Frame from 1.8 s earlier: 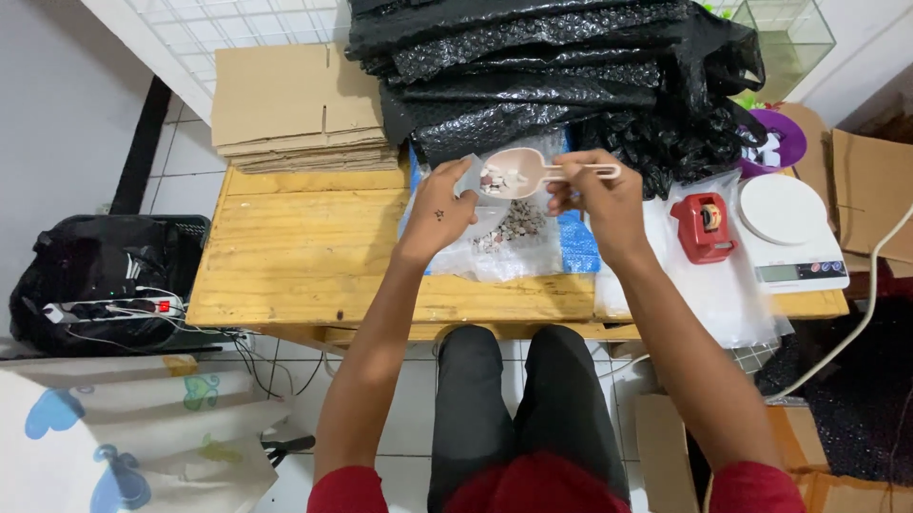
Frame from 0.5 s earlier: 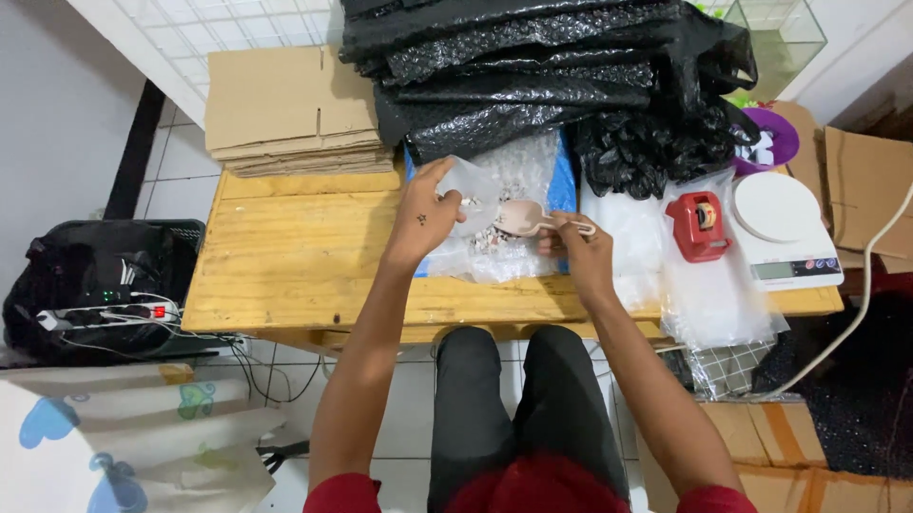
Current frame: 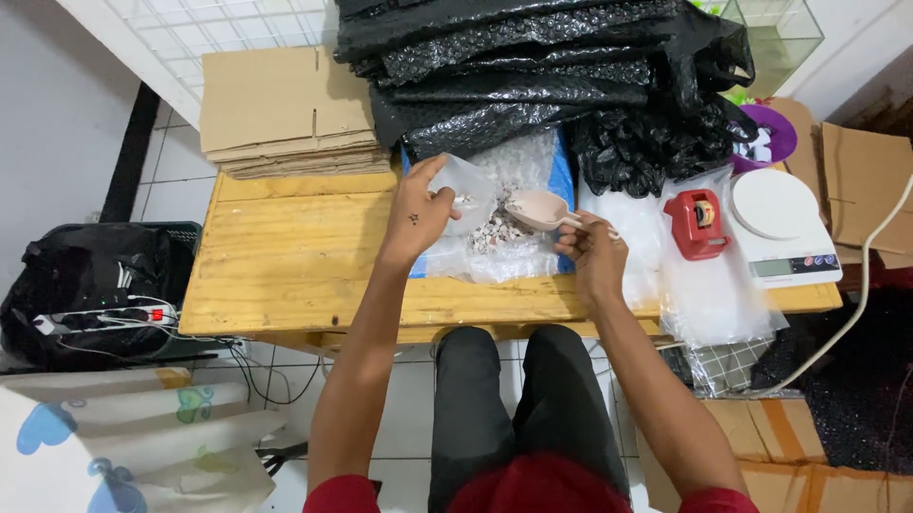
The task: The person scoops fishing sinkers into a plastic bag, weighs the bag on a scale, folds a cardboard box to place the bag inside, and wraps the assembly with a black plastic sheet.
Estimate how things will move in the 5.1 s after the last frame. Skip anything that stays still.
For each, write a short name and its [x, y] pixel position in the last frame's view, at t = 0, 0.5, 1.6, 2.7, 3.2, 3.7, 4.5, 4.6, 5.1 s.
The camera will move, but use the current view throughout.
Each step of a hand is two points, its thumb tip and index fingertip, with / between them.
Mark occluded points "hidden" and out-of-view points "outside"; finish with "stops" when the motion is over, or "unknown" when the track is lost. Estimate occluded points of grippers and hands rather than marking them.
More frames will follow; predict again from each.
pale pink plastic scoop: [544, 212] [528, 173] [537, 220] [561, 184] [508, 180] [524, 180] [520, 213] stops
small clear plastic bag: [466, 192] [470, 197] [468, 197] [471, 197] [464, 197] [475, 196] [489, 196] [495, 195] [540, 227]
left hand: [442, 195]/[442, 157] [452, 198]/[453, 159] [445, 202]/[447, 162] [447, 202]/[451, 161] [449, 202]/[454, 164] [450, 199]/[454, 163] [457, 200]/[470, 160] [462, 200]/[477, 161] [508, 211]/[543, 184]
right hand: [585, 220]/[576, 214] [577, 171]/[566, 164] [559, 222]/[552, 219] [610, 178]/[601, 176] [529, 179]/[522, 175] [539, 209]/[524, 196] [522, 259]/[516, 228] [532, 232]/[528, 205] [574, 204]/[573, 173]

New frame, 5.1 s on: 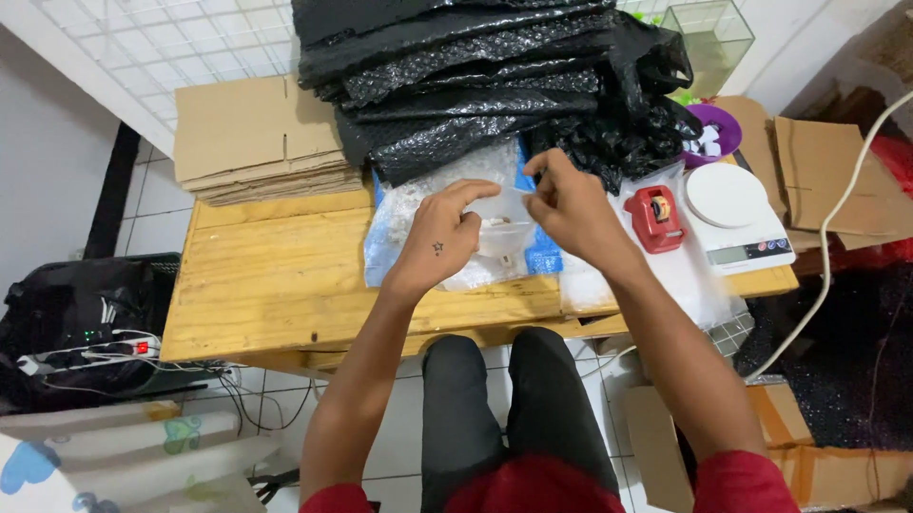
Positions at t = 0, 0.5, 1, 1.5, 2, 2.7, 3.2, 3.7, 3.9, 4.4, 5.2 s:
small clear plastic bag: [501, 228] [543, 245] [588, 240] [603, 250] [647, 250] [683, 254] [729, 223] [735, 202] [739, 195] [732, 188] [731, 189]
left hand: [467, 214]/[499, 187] [521, 220]/[536, 220] [580, 225]/[590, 204] [600, 230]/[602, 216] [651, 223]/[660, 209] [702, 227]/[707, 213] [743, 200]/[747, 189] [754, 183]/[755, 172] [760, 171]/[762, 162] [756, 158]/[759, 145] [752, 156]/[763, 146]
right hand: [532, 204]/[528, 175] [585, 229]/[573, 220] [635, 250]/[639, 195] [601, 278]/[596, 249] [739, 262]/[727, 237] [777, 269]/[764, 251] [807, 220]/[802, 215] [814, 215]/[787, 190] [826, 194]/[791, 173] [817, 171]/[776, 152] [801, 174]/[774, 155]

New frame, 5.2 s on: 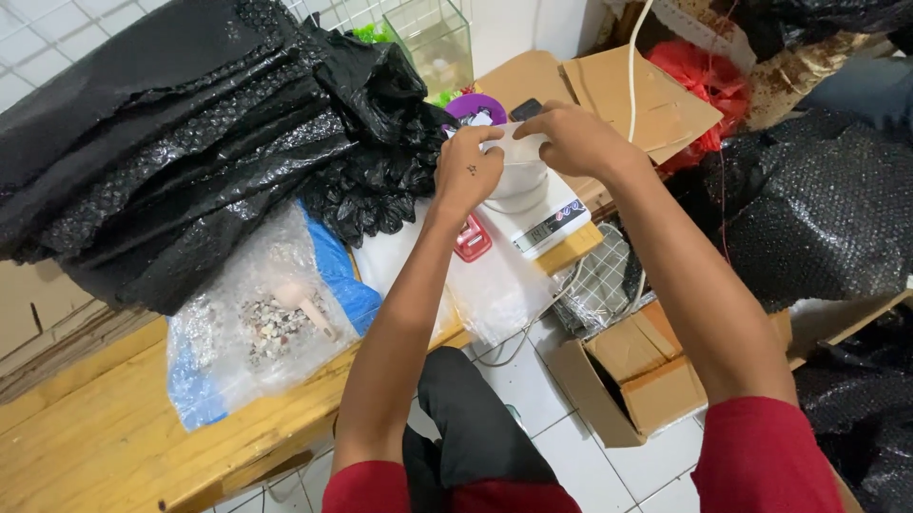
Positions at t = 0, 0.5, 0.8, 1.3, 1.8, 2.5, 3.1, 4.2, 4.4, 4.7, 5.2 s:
pale pink plastic scoop: [298, 296] [298, 296] [298, 296] [298, 296] [298, 296] [262, 289] [296, 295] [401, 255] [472, 221] [569, 149] [568, 118]
left hand: [492, 149]/[502, 131] [502, 152]/[511, 134] [496, 152]/[503, 135] [388, 189]/[393, 164] [249, 339]/[246, 334] [244, 361]/[233, 331] [238, 362]/[222, 330] [362, 283]/[340, 248] [421, 245]/[415, 208] [480, 196]/[480, 168] [493, 173]/[498, 152]
right hand: [543, 147]/[518, 135] [530, 136]/[520, 138] [532, 127]/[535, 113] [442, 202]/[426, 186] [320, 329]/[308, 318] [270, 306]/[252, 297] [313, 281]/[311, 278] [417, 248]/[403, 233] [492, 214]/[479, 194] [593, 140]/[590, 124] [568, 108]/[565, 96]

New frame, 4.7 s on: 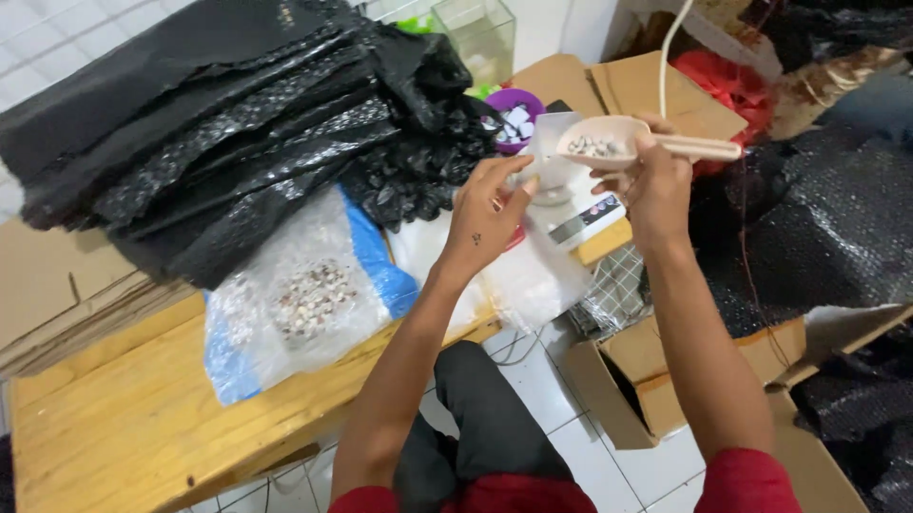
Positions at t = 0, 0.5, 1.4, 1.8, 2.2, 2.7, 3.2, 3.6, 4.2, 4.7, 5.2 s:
pale pink plastic scoop: [616, 144] [618, 113] [625, 112] [619, 114] [623, 116] [624, 117] [623, 115] [621, 123] [463, 229] [297, 275] [304, 264]
left hand: [531, 185]/[532, 157] [542, 164]/[546, 145] [554, 160]/[554, 137] [552, 165]/[556, 137] [557, 180]/[586, 128] [551, 171]/[566, 117] [546, 176]/[562, 123] [537, 175]/[547, 123] [365, 258]/[366, 243] [267, 333]/[249, 305] [288, 330]/[256, 302]
right hand: [645, 134]/[639, 120] [622, 101]/[617, 91] [645, 101]/[635, 89] [629, 103]/[627, 89] [629, 104]/[625, 92] [640, 105]/[633, 93] [642, 105]/[634, 91] [655, 118]/[631, 100] [478, 216]/[465, 205] [304, 292]/[272, 272] [329, 284]/[287, 261]

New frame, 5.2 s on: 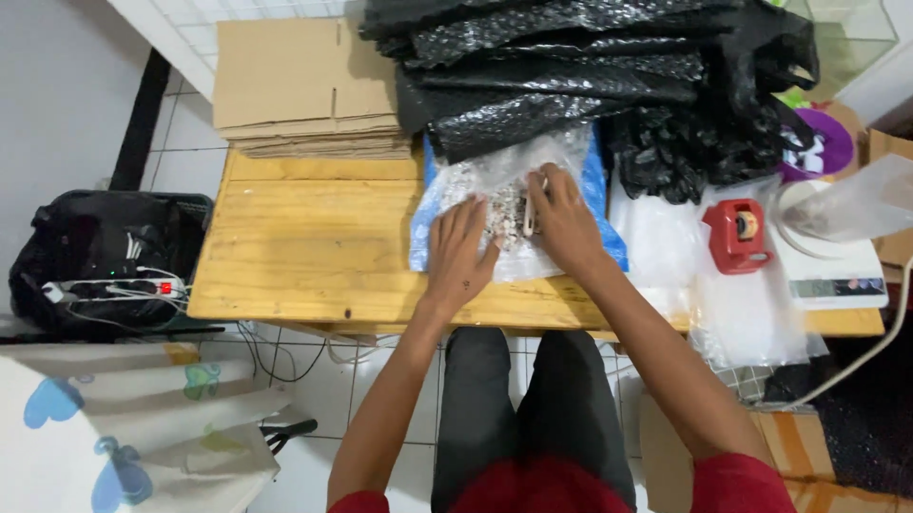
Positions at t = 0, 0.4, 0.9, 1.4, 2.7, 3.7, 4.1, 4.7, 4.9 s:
pale pink plastic scoop: [534, 188] [538, 164] stops
brown folding cardboard box: [308, 71] [308, 71] [310, 68] [310, 77] [369, 45] [593, 158] [598, 242] [578, 250] [578, 247]
left hand: [500, 240]/[484, 199] [499, 246]/[491, 207] [497, 245]/[488, 222] [502, 259]/[483, 221] [340, 150]/[323, 142] [443, 186]/[442, 147] [647, 269]/[587, 183] [606, 251]/[566, 210] [593, 252]/[560, 210]
right hand: [545, 218]/[529, 178] [495, 204]/[492, 194] [387, 147]/[369, 118] [386, 134]/[368, 117] [460, 99]/[464, 90] [705, 299]/[699, 289] [635, 372]/[642, 351] [604, 285]/[641, 235] [605, 266]/[628, 214]

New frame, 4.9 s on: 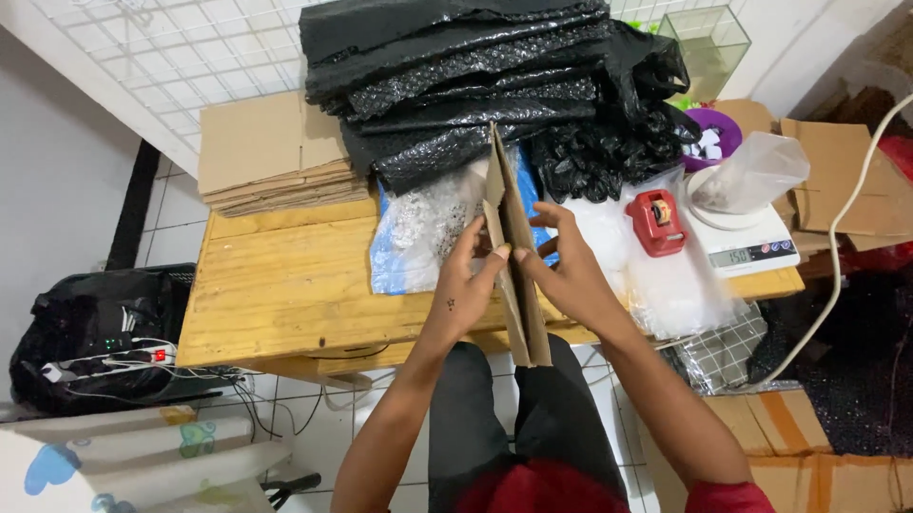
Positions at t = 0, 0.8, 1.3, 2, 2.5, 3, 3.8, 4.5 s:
pale pink plastic scoop: [478, 182] [478, 182] [478, 182] [478, 182] [473, 188] [447, 194] hidden hidden
brown folding cardboard box: [515, 249] [521, 235] [523, 232] [553, 232] [547, 239] [542, 239] [537, 239] [519, 232]
left hand: [504, 242]/[482, 215] [462, 213]/[449, 176] [474, 217]/[450, 163] [475, 178]/[473, 153] [478, 235]/[478, 217] [459, 235]/[459, 222] [487, 206]/[468, 185] [473, 210]/[458, 153]
right hand: [522, 255]/[537, 210] [583, 280]/[584, 233] [586, 274]/[579, 221] [607, 266]/[602, 210] [589, 266]/[586, 211] [585, 263]/[583, 209] [582, 260]/[578, 210] [573, 259]/[578, 205]

